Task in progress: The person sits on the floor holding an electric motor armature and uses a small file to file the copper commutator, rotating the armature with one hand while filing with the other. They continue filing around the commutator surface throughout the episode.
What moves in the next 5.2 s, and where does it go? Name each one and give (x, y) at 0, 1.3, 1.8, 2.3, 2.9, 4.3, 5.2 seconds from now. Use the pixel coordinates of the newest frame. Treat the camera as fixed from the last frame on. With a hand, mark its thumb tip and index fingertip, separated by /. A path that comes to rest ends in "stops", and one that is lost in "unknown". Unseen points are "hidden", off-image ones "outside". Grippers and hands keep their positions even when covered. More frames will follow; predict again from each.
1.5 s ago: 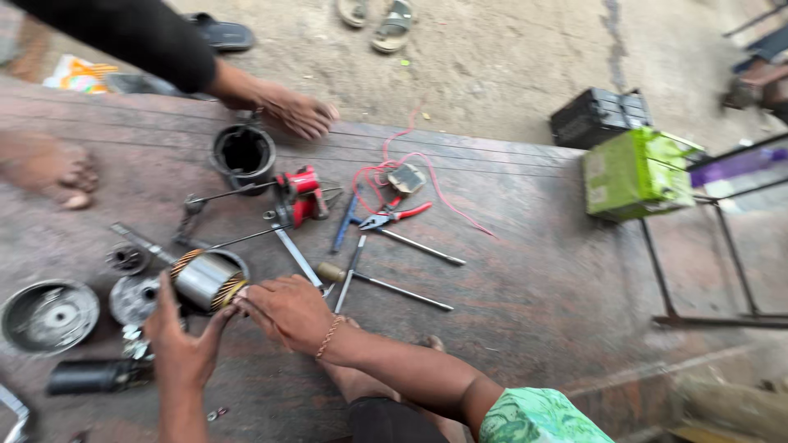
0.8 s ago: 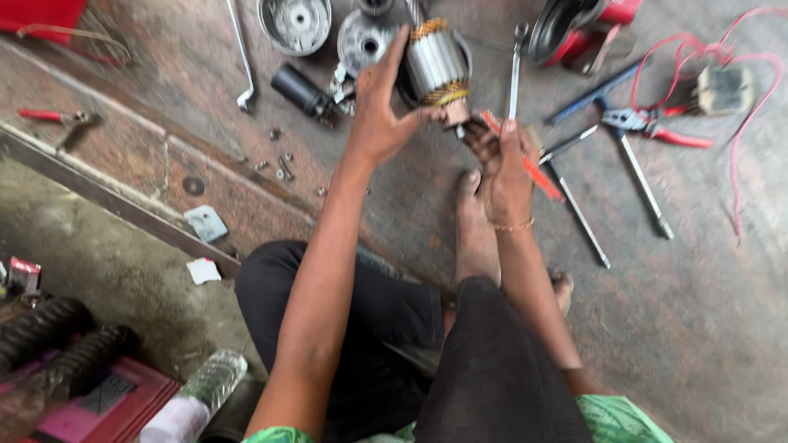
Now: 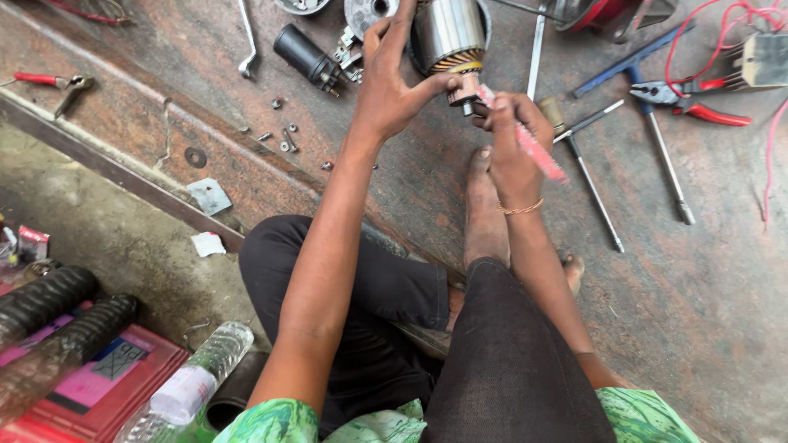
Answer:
thin red-orange file blade: (522, 133) (510, 134) (505, 122) (511, 125) (471, 161) (503, 127) (513, 134)
right hand: (503, 98)/(487, 106) (484, 94)/(504, 116) (480, 86)/(501, 108) (490, 90)/(501, 108) (448, 128)/(460, 136) (481, 83)/(487, 106) (493, 94)/(493, 134)

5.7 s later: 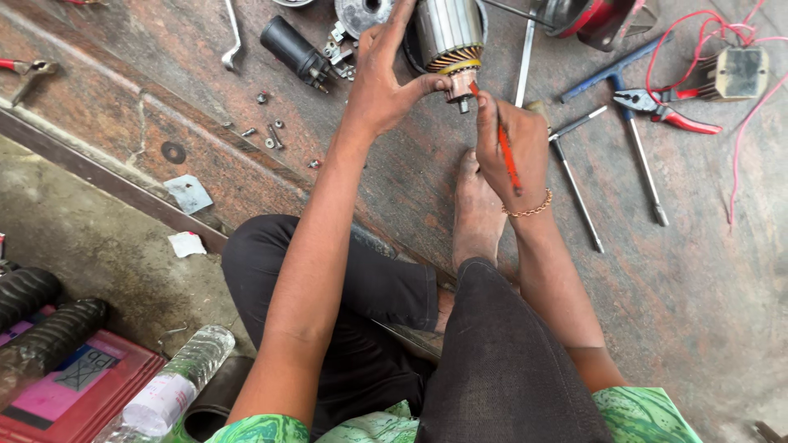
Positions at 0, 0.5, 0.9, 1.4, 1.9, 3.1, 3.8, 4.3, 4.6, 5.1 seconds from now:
motor armature with copper commutator: (449, 30) (448, 30) (450, 32) (451, 32) (448, 35) (448, 38) (449, 44) (450, 47) stops
thin red-orange file blade: (500, 139) (494, 137) (491, 132) (477, 148) (472, 131) (468, 147) (475, 131) (473, 165) (488, 171) (504, 162)
left hand: (460, 94)/outside (455, 94)/outside (453, 101)/outside (451, 89)/outside (450, 89)/outside (450, 93)/outside (448, 97)/outside (449, 101)/(415, 4) (450, 100)/(417, 6) (451, 105)/(418, 11)
right hand: (482, 101)/(487, 124) (478, 99)/(478, 118) (476, 101)/(477, 115) (467, 111)/(480, 133) (462, 96)/(466, 112) (461, 106)/(463, 115) (463, 110)/(471, 132) (447, 143)/(442, 145) (466, 139)/(454, 132) (490, 130)/(474, 157)

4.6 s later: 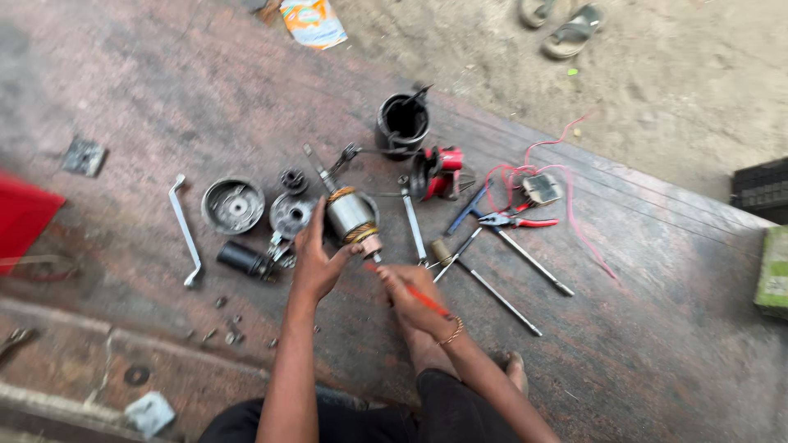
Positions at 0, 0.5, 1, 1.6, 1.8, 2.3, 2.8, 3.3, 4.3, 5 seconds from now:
thin red-orange file blade: (412, 292) (424, 281) (426, 279) (431, 271) (432, 272) (437, 271) (427, 275) (417, 279) (402, 287) (398, 297)
right hand: (385, 272)/(376, 271) (402, 260)/(401, 285) (408, 253)/(402, 276) (415, 249)/(408, 277) (414, 253)/(404, 274) (436, 246)/(423, 277) (412, 253)/(408, 285) (389, 256)/(391, 281) (379, 259)/(381, 261) (375, 271)/(381, 285)

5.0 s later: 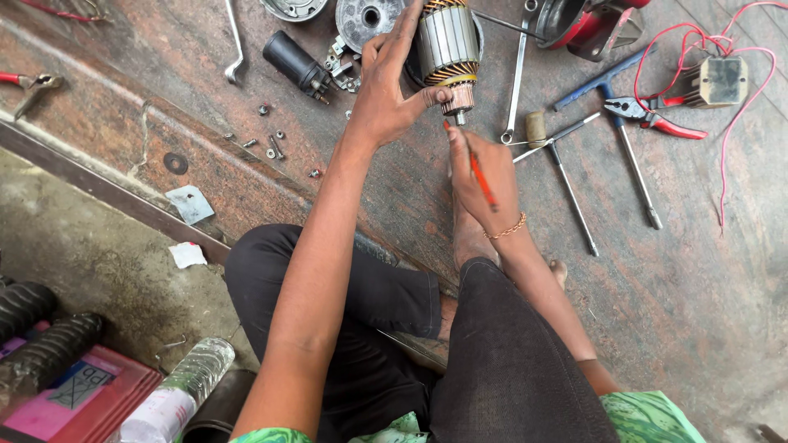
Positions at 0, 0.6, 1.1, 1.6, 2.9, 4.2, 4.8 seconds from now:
thin red-orange file blade: (473, 166) (492, 139) (494, 148) (496, 132) (493, 157) (490, 186) (530, 140)
right hand: (460, 127)/(457, 146) (473, 101)/(470, 113) (476, 107)/(475, 127) (478, 100)/(474, 113) (481, 116)/(469, 134) (484, 164)/(471, 160) (553, 110)/(498, 125)

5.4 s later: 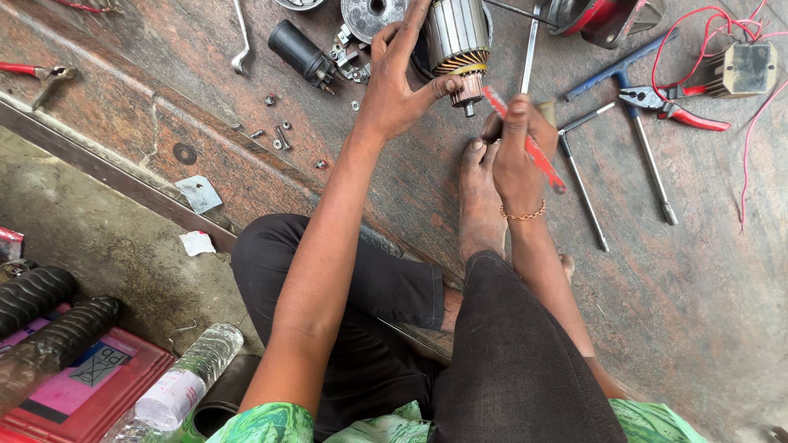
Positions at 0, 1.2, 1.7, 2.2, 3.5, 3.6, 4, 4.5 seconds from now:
thin red-orange file blade: (526, 140) (504, 133) (504, 126) (502, 137) (509, 147) (509, 145) (500, 138) (497, 146)
right hand: (518, 98)/(490, 129) (486, 91)/(490, 110) (486, 92)/(485, 93) (487, 94)/(495, 111) (494, 107)/(491, 118) (495, 104)/(491, 119) (490, 98)/(482, 100) (487, 105)/(485, 110)

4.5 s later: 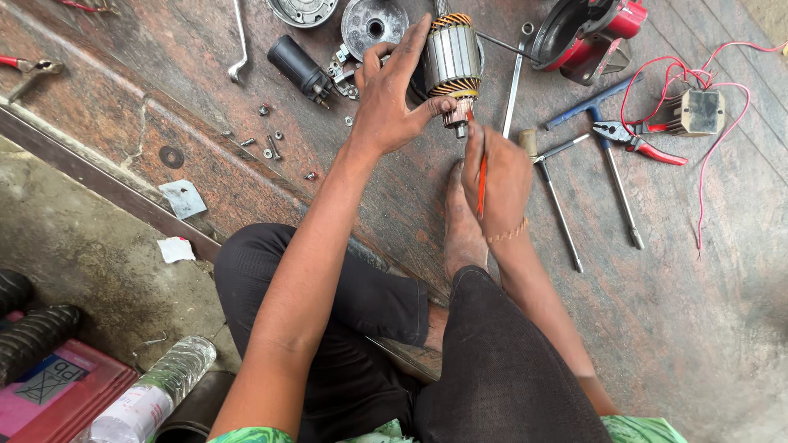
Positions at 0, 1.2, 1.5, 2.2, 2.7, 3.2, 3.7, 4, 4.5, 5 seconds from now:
motor armature with copper commutator: (453, 57) (455, 58) (454, 58) (453, 61) (451, 63) (451, 58) (435, 44) (436, 40) (443, 35) (448, 31)
thin red-orange file blade: (481, 165) (497, 157) (525, 159) (516, 165) (496, 164) (481, 164) (473, 142) (477, 139) (476, 154) (498, 154)
left hand: (465, 110)/(428, 14) (464, 113)/(431, 12) (457, 123)/(429, 16) (465, 122)/(429, 12) (457, 125)/(426, 22) (456, 116)/(424, 16) (451, 91)/outside (445, 87)/outside (450, 94)/outside (450, 93)/outside
right hand: (473, 125)/(471, 130) (486, 118)/(472, 139) (532, 127)/(499, 155) (518, 128)/(492, 162) (483, 126)/(462, 147) (469, 128)/(471, 143) (463, 108)/(459, 102) (463, 107)/(464, 115) (468, 113)/(463, 113) (490, 115)/(477, 129)

